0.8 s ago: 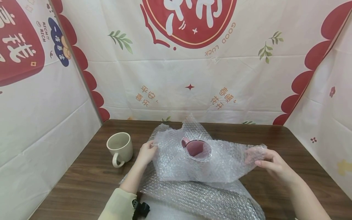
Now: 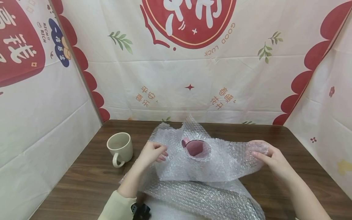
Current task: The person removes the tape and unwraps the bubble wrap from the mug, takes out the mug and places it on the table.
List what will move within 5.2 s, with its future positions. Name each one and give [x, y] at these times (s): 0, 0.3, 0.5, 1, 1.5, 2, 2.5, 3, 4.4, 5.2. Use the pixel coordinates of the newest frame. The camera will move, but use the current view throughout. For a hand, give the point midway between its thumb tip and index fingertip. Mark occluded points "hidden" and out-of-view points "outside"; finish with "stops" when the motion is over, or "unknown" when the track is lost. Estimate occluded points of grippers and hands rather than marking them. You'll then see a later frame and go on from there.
bubble wrap sheet: [202, 159] [202, 159] [202, 160] [202, 159] [202, 160] [203, 160] [204, 161] [204, 163] [203, 171] [204, 179]
left hand: [172, 148] [180, 151] [185, 155] [186, 158] [186, 157] [186, 159] [186, 165] [189, 168] [203, 195] [210, 198]
right hand: [256, 149] [257, 147] [256, 151] [256, 152] [260, 155] [264, 159] [266, 164] [271, 173] [266, 164] [260, 159]

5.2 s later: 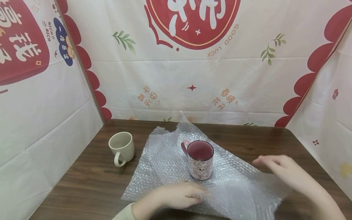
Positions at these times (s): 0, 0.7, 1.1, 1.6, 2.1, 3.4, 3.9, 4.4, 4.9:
left hand: [211, 199] [205, 200] [194, 183] [181, 178] [181, 176] [191, 155] [194, 156] [198, 157] [199, 158]
right hand: [261, 161] [244, 193] [245, 194] [245, 192] [245, 190] [229, 154] [218, 155] [216, 156] [214, 156]

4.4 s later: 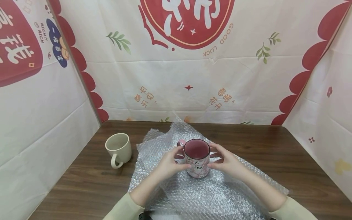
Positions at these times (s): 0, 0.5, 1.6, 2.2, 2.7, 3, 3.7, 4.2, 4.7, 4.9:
pink patterned mug: [197, 158] [197, 158] [197, 158] [187, 154] [172, 157] [162, 161] [138, 172] [122, 179] [109, 185] [108, 186]
left hand: [195, 157] [196, 158] [197, 157] [187, 154] [172, 157] [161, 161] [138, 176] [121, 184] [108, 188] [105, 188]
right hand: [213, 155] [211, 155] [210, 155] [200, 152] [186, 154] [176, 157] [152, 166] [137, 174] [126, 180] [124, 181]

